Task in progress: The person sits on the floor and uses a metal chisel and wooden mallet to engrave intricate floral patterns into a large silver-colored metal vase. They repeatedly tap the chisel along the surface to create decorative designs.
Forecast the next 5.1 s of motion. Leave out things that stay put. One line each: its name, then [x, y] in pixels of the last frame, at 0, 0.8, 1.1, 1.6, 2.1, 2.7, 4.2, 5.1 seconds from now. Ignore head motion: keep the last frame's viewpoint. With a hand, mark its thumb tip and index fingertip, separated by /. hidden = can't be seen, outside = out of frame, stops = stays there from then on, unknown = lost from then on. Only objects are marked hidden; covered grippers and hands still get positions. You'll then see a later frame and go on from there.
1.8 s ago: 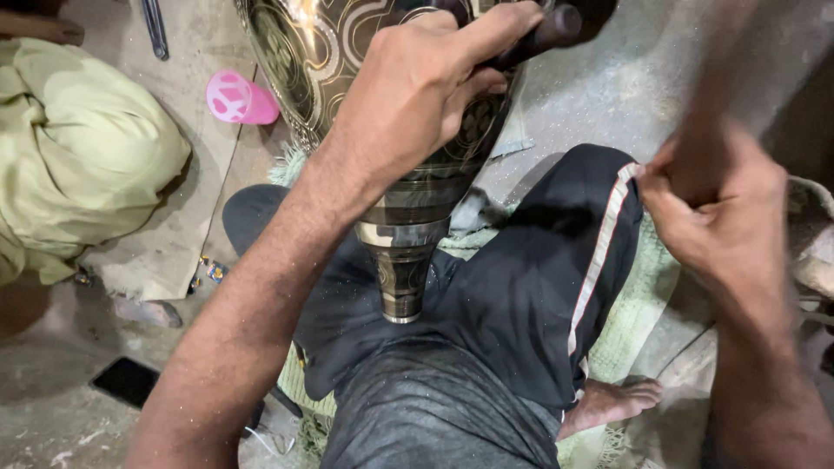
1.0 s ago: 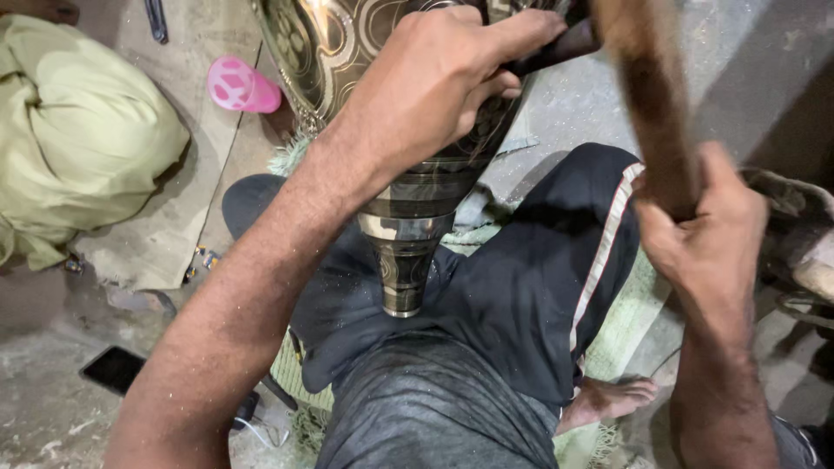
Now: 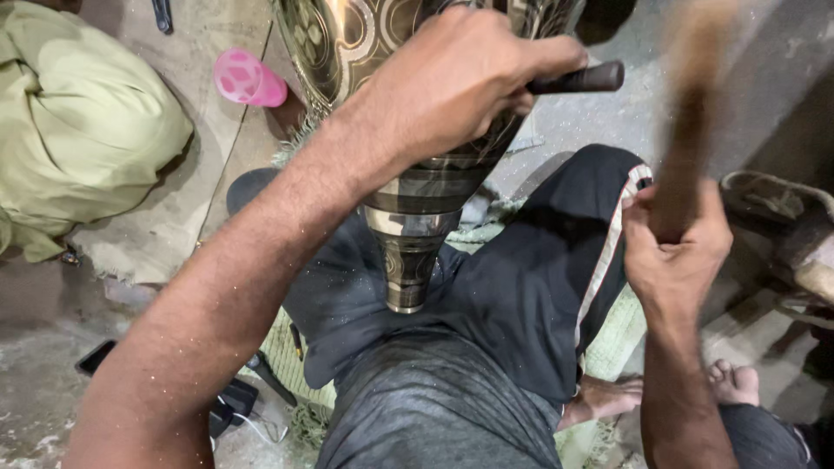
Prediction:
dark metal chisel: [576, 79] [574, 92] [573, 104] [568, 106] [567, 111] [565, 121] hidden outside
flat wooden mallet stick: [688, 117] [709, 142] [695, 152] [751, 187] [663, 161] [667, 169] [703, 219] [666, 68]
large engraved metal vase: [410, 76] [410, 76] [410, 76] [410, 76] [410, 76] [410, 76] hidden [327, 42]
left hand: [540, 94]/[585, 49] [527, 101]/[578, 69] [523, 106]/[579, 75] [528, 111]/[582, 75] [522, 117]/[565, 88] [517, 131]/[559, 95] unknown
right hand: [632, 210]/[651, 206] [616, 224]/[640, 220] [608, 227]/[628, 221] [616, 224]/[635, 228] [612, 232]/[634, 228] [602, 230]/[620, 237] [585, 251]/[601, 255] [671, 192]/[707, 143]

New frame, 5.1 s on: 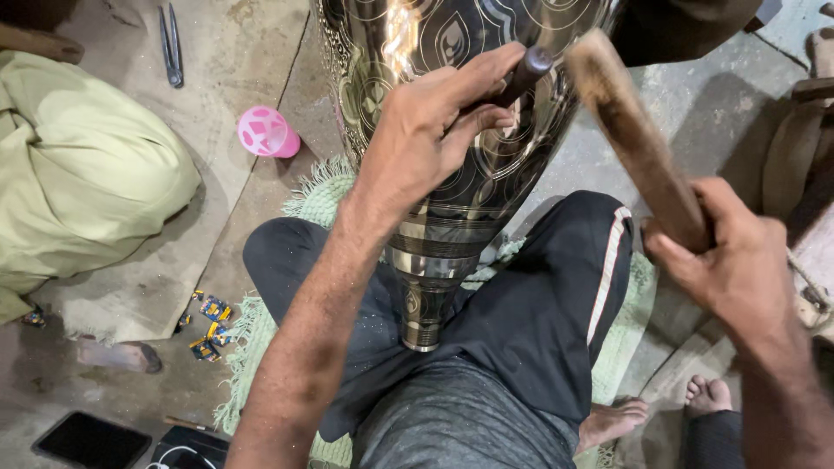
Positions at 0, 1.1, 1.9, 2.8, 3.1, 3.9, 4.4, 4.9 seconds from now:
dark metal chisel: [521, 78] [512, 75] [490, 90] [477, 86] [466, 93] [447, 99] [426, 142] [437, 114]
flat wooden mallet stick: [639, 141] [704, 86] [603, 74] [680, 69] [640, 64] [556, 61] [502, 87] [520, 80]
left hand: [517, 112]/[527, 35] [501, 112]/[497, 57] [487, 113]/[482, 61] [469, 119]/[465, 68] [457, 122]/[457, 77] [452, 124]/[448, 99] stops
right hand: [652, 235]/[674, 197] [732, 151]/[738, 107] [703, 128]/[718, 86] [697, 110]/[715, 89] [693, 117]/[695, 73] [683, 107]/[663, 76] [684, 113]/[670, 83] [661, 125]/[654, 82]

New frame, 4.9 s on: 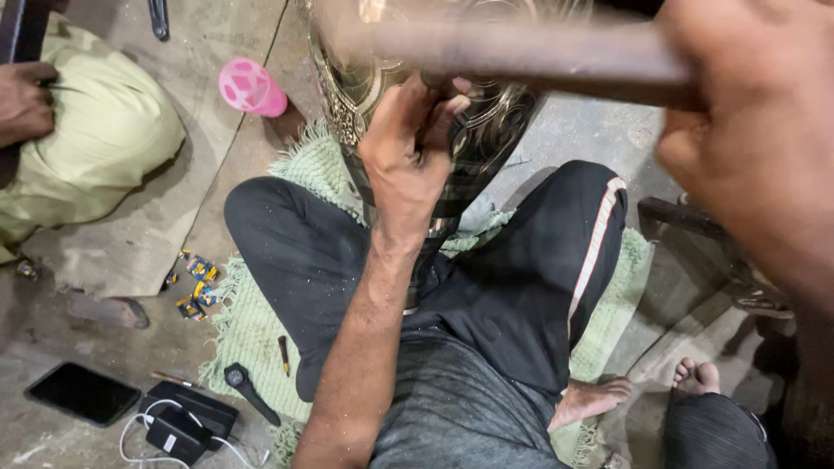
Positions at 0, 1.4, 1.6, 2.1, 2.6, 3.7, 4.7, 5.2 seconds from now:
dark metal chisel: [433, 89] [425, 146] [426, 149] [428, 138] [419, 123] [427, 147] [497, 40] [487, 34]
flat wooden mallet stick: [521, 52] [464, 93] [466, 95] [411, 46] [598, 48] [507, 113] [734, 93] [679, 82]
left hand: [448, 101]/[443, 73] [449, 120]/[442, 116] [446, 126]/[438, 118] [445, 130]/[438, 126] [442, 128]/[424, 105] [439, 118]/[434, 104] [483, 74]/outside [477, 72]/[478, 2]
right hand: [669, 105]/[664, 56] [665, 75]/[646, 79] [666, 83]/[647, 72] [665, 71]/[656, 75] [646, 111]/[669, 74] [632, 150]/[667, 127] [690, 246]/[727, 185] [692, 204]/[731, 148]

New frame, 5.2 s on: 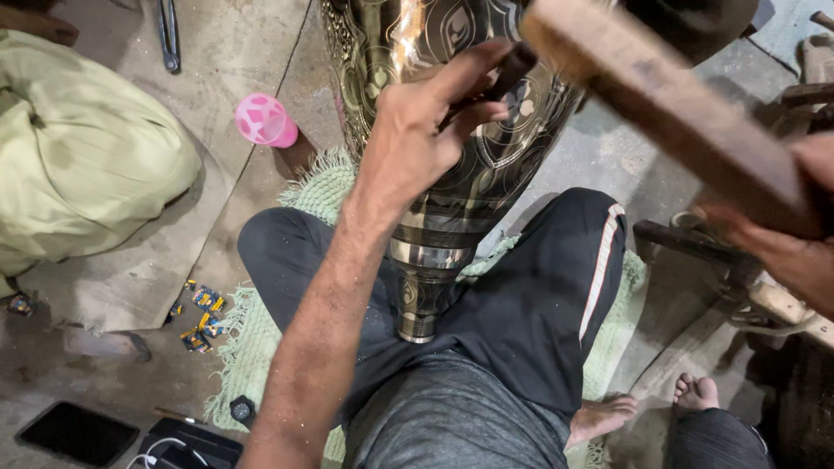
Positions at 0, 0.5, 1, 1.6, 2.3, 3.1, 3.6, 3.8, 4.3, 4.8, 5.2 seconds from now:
dark metal chisel: [508, 72] [498, 77] [495, 80] [484, 79] [477, 92] [462, 102] [447, 133] [445, 136] [447, 120] [449, 146] [449, 156]
flat wooden mallet stick: [671, 115] [651, 114] [739, 100] [666, 100] [674, 100] [625, 99] [535, 104] [528, 105] [480, 85] [515, 114] [513, 121]
left hand: [496, 104]/[503, 45] [493, 104]/[496, 46] [493, 112]/[485, 54] [483, 108]/[480, 58] [475, 114]/[472, 71] [473, 123]/[462, 86] [471, 120]/[460, 97] [473, 121]/[462, 109] [471, 122]/[465, 110] [467, 131]/[465, 122] [468, 135]/[463, 130]
right hand: [689, 223]/[720, 173] [684, 209]/[717, 161] [682, 192]/[713, 148] [677, 173]/[702, 137] [668, 159]/[681, 108] [661, 153]/[672, 110] [628, 149]/[639, 108] [622, 156]/[631, 107] [627, 167]/[639, 124] [614, 160]/[626, 121] [620, 168]/[637, 127]

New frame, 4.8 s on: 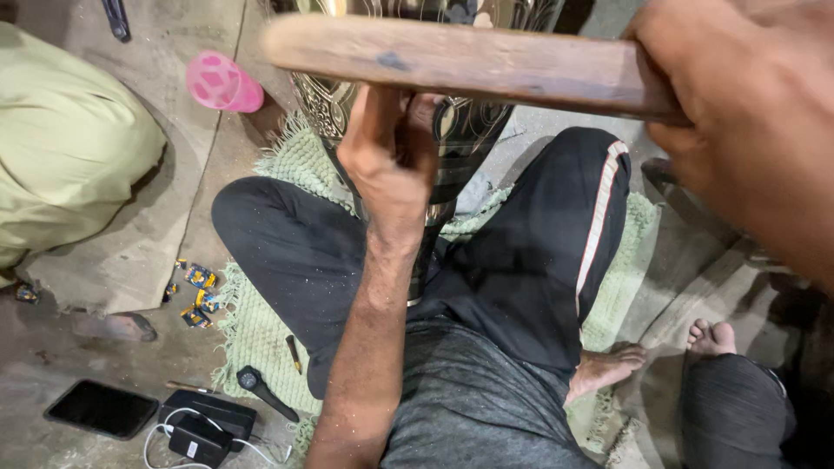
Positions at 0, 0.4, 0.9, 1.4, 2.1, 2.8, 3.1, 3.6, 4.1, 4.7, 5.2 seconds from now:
dark metal chisel: [403, 115] [406, 125] [405, 132] [403, 136] [240, 21] outside [530, 9] [536, 29] [534, 33] [531, 25] [533, 24]
flat wooden mallet stick: [476, 65] [470, 76] [374, 52] [458, 81] [560, 143] [652, 210] [635, 177] [626, 132] [673, 124] [687, 109] [652, 118]
left hand: [420, 93]/[417, 83] [423, 98]/[419, 92] [428, 101]/[416, 95] [414, 109]/[412, 112] [290, 44]/[256, 5] [480, 0]/outside [482, 20]/outside [503, 5]/[561, 9] [487, 9]/[550, 2] [461, 22]/[547, 0] [466, 17]/outside
right hand: [600, 108]/[611, 57] [605, 119]/[621, 66] [607, 117]/[626, 63] [608, 112]/[625, 70] [614, 220]/[630, 185] [570, 269]/[580, 254] [558, 254]/[579, 228] [566, 215]/[608, 189] [583, 204]/[619, 185] [591, 203]/[628, 186] [603, 196]/[637, 186]

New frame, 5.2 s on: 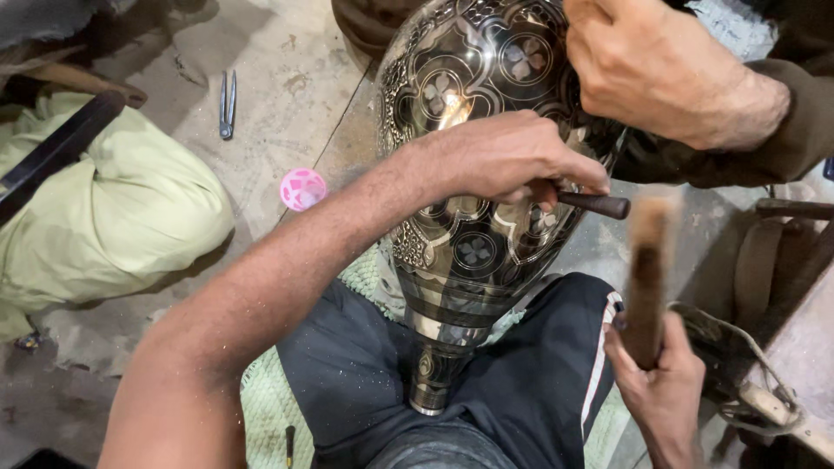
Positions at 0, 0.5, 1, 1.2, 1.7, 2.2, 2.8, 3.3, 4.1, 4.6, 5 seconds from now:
dark metal chisel: [590, 203] [587, 198] [583, 187] [579, 187] [579, 176] [575, 175] [568, 163] [563, 158] [543, 151] [532, 143] [517, 137]
flat wooden mallet stick: [649, 276] [728, 284] [725, 265] [739, 272] [706, 238] [680, 234] [687, 223] [698, 217] [684, 169] [771, 127] [677, 130]
left hand: [543, 187]/[603, 187] [530, 189]/[599, 180] [533, 184]/[597, 171] [538, 185]/[595, 170] [536, 184]/[589, 164] [543, 186]/[585, 155] [536, 178]/[573, 145] [533, 184]/[562, 147] [529, 179]/[538, 135] [523, 172]/[526, 130] [512, 169]/[510, 128]
right hand: [612, 327]/[638, 324] [627, 318]/[652, 312] [644, 307]/[670, 308] [648, 306]/[672, 306] [657, 306]/[684, 306] [668, 295]/[698, 287] [677, 291]/[714, 287] [706, 278]/[728, 261] [741, 235]/[761, 210] [729, 214]/[745, 174] [704, 199]/[717, 155]

